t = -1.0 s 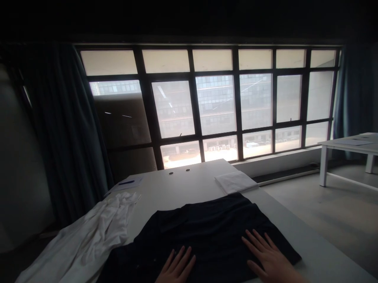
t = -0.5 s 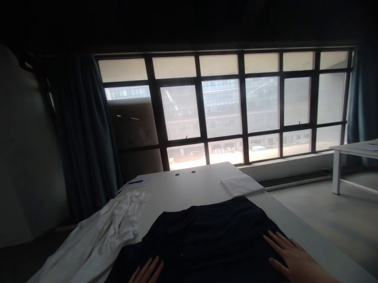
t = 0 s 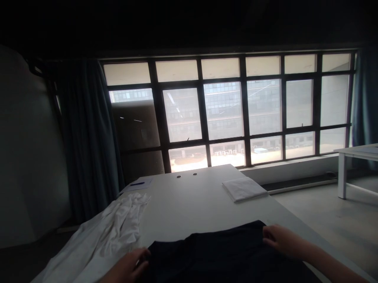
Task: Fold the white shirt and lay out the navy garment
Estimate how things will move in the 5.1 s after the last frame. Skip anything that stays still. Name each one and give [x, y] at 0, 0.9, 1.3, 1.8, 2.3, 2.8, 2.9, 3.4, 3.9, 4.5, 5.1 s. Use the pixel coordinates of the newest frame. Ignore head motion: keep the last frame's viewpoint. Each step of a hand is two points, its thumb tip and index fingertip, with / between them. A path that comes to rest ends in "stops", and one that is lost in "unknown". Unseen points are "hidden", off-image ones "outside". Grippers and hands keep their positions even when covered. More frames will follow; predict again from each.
navy garment: [211, 261] [214, 251] [212, 247] [216, 261] [217, 259] [217, 261] [217, 261] [217, 260] stops
right hand: [267, 241]/[268, 243] [254, 208]/[253, 209] [256, 202]/[256, 204] [276, 240]/[275, 243] [279, 243]/[275, 242] [281, 246]/[280, 246] [282, 247]/[280, 248] [262, 238]/[255, 234] [203, 253]/[201, 235] [261, 223]/[260, 213] [229, 248]/[231, 233]

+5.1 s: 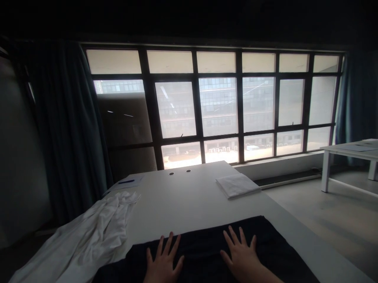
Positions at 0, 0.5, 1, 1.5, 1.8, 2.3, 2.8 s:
navy garment: [207, 256] [207, 256] [217, 251] [221, 253] [221, 253] [234, 261] [234, 262]
left hand: [181, 256]/[180, 235] outside/[195, 246] [183, 272]/[179, 240] [174, 264]/[171, 238] [144, 263]/[139, 241] [150, 258]/[148, 257] [144, 268]/[151, 251]
right hand: [222, 247]/[225, 230] [223, 244]/[225, 226] [228, 235]/[231, 218] [214, 268]/[210, 241] [214, 269]/[210, 241] [231, 282]/[228, 260] outside/[203, 258]

